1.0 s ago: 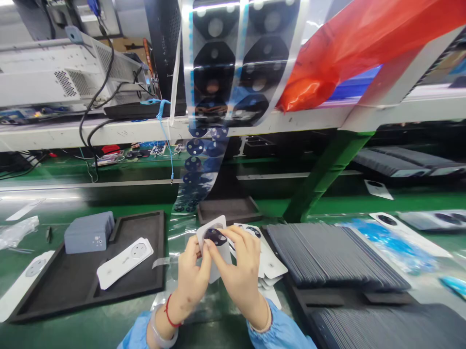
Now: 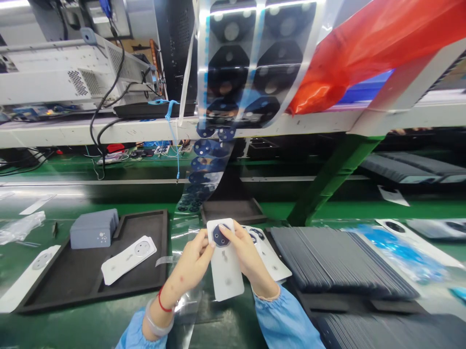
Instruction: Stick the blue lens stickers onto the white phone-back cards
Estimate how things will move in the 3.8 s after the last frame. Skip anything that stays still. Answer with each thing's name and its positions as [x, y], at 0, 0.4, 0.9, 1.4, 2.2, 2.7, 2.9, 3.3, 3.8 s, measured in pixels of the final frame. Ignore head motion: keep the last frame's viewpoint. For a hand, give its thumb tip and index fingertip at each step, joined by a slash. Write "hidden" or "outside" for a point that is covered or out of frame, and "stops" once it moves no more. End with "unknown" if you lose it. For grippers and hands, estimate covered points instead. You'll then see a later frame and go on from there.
white phone-back card: [225, 260] [260, 248] [258, 251] hidden hidden hidden [263, 251] stops
white phone-back card: [129, 260] [131, 259] [134, 262] [133, 259] [133, 251] [186, 285] [190, 277] [196, 274] [174, 251]
round blue lens sticker: [221, 235] [255, 228] [247, 230] hidden hidden hidden [247, 229] stops
clear film strip of blue stickers: [207, 173] [207, 173] [207, 173] [204, 171] [214, 197] [228, 193] [220, 194] [222, 186] [212, 187]
left hand: [217, 241]/[221, 241] [146, 256]/[138, 236] [142, 248]/[138, 245] [145, 249]/[139, 242] [145, 230]/[139, 235] [206, 271]/[202, 273] [208, 255]/[204, 260] [201, 235]/[202, 242] [184, 226]/[179, 233]
right hand: [220, 224]/[219, 228] [252, 223]/[255, 222] [251, 225]/[256, 214] [200, 201]/[203, 194] [232, 210]/[234, 217] [245, 213]/[241, 214] [231, 233]/[251, 210] [225, 244]/[210, 240] [233, 238]/[238, 226]

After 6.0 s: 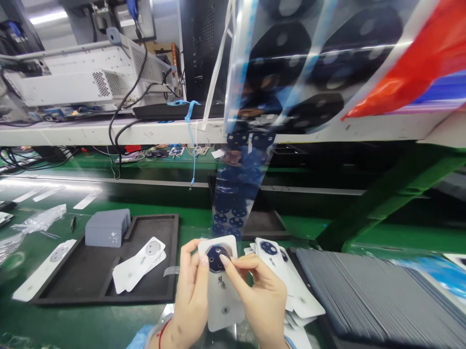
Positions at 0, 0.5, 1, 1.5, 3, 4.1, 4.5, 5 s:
white phone-back card: [222, 283] [233, 281] [239, 304] hidden [306, 312] stops
white phone-back card: [140, 264] [140, 264] [140, 264] [140, 264] [144, 246] [192, 281] [180, 254] [213, 286]
round blue lens sticker: [218, 258] [223, 255] [224, 260] hidden [279, 264] stops
round blue lens sticker: hidden hidden hidden hidden hidden hidden [246, 262] [233, 273]
clear film strip of blue stickers: [240, 184] [240, 184] [240, 184] [240, 184] [234, 198] [261, 217] [249, 213] [240, 202]
left hand: [205, 255]/[205, 246] [219, 256]/[203, 249] [224, 257]/[205, 249] [176, 258]/[172, 241] [160, 231]/[156, 230] [203, 244]/[202, 238] [173, 228]/[167, 224] [200, 249]/[196, 239]
right hand: [225, 258]/[229, 270] [225, 253]/[249, 240] [230, 257]/[221, 236] unknown

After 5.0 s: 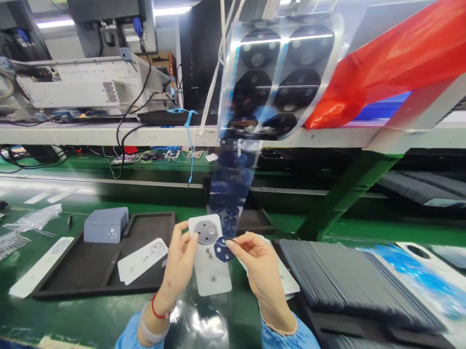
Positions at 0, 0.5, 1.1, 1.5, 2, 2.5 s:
white phone-back card: [210, 255] [222, 269] stops
left hand: [198, 231]/[194, 226] [215, 245]/[212, 235] [212, 247]/[210, 235] stops

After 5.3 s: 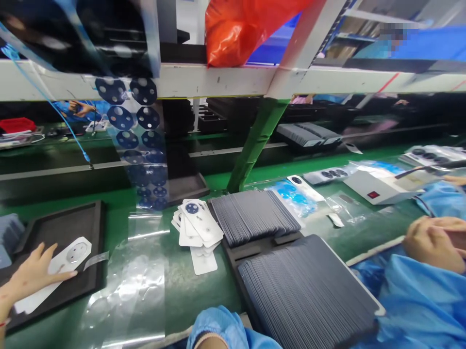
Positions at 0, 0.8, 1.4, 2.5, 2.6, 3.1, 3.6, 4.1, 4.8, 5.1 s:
white phone-back card: hidden hidden [111, 222] [110, 230] [108, 231] [100, 229] [122, 235] [129, 257] [127, 260] [127, 261]
round blue lens sticker: hidden hidden hidden hidden hidden hidden [130, 221] [131, 232] stops
clear film strip of blue stickers: [142, 150] [142, 150] [141, 167] [131, 157] [129, 158] [113, 159] [105, 159] stops

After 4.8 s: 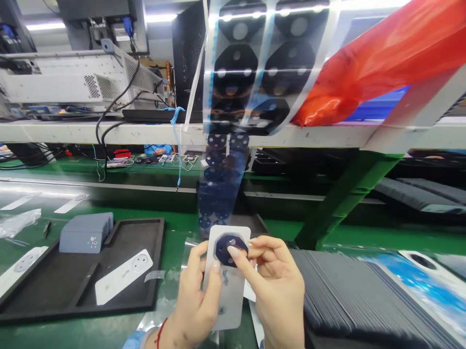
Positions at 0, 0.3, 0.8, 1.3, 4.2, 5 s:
white phone-back card: [226, 277] [226, 279] [225, 279] [223, 280] hidden [221, 292]
round blue lens sticker: [232, 250] [231, 251] [230, 251] [228, 249] [228, 257] [221, 256]
right hand: [233, 247]/[250, 245] [233, 246]/[251, 246] [232, 247]/[251, 246] [231, 247]/[249, 246] [234, 250]/[255, 257] [219, 256]/[235, 256]

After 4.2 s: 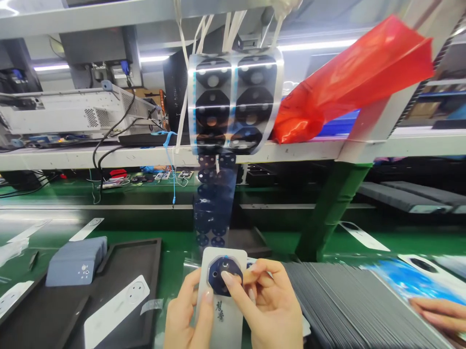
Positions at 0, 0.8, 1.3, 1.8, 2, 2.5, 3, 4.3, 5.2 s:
white phone-back card: hidden [218, 318] hidden hidden hidden hidden [266, 302] [290, 335] [290, 335]
white phone-back card: [116, 311] [116, 311] [116, 311] [116, 311] [116, 311] [116, 311] [117, 311] [117, 313] [183, 292]
round blue lens sticker: [225, 276] [218, 277] [221, 278] [218, 268] [217, 267] [208, 266] [254, 276] hidden hidden
clear film strip of blue stickers: [215, 202] [215, 202] [215, 202] [215, 202] [215, 202] [215, 202] [215, 202] [212, 213] [214, 212]
right hand: [229, 269]/[252, 275] [216, 277]/[232, 275] [213, 266]/[220, 266] [211, 259]/[216, 260] [217, 252]/[216, 258] [204, 263]/[208, 260] [253, 259]/[255, 255] [216, 258]/[218, 257] [209, 268]/[210, 241]

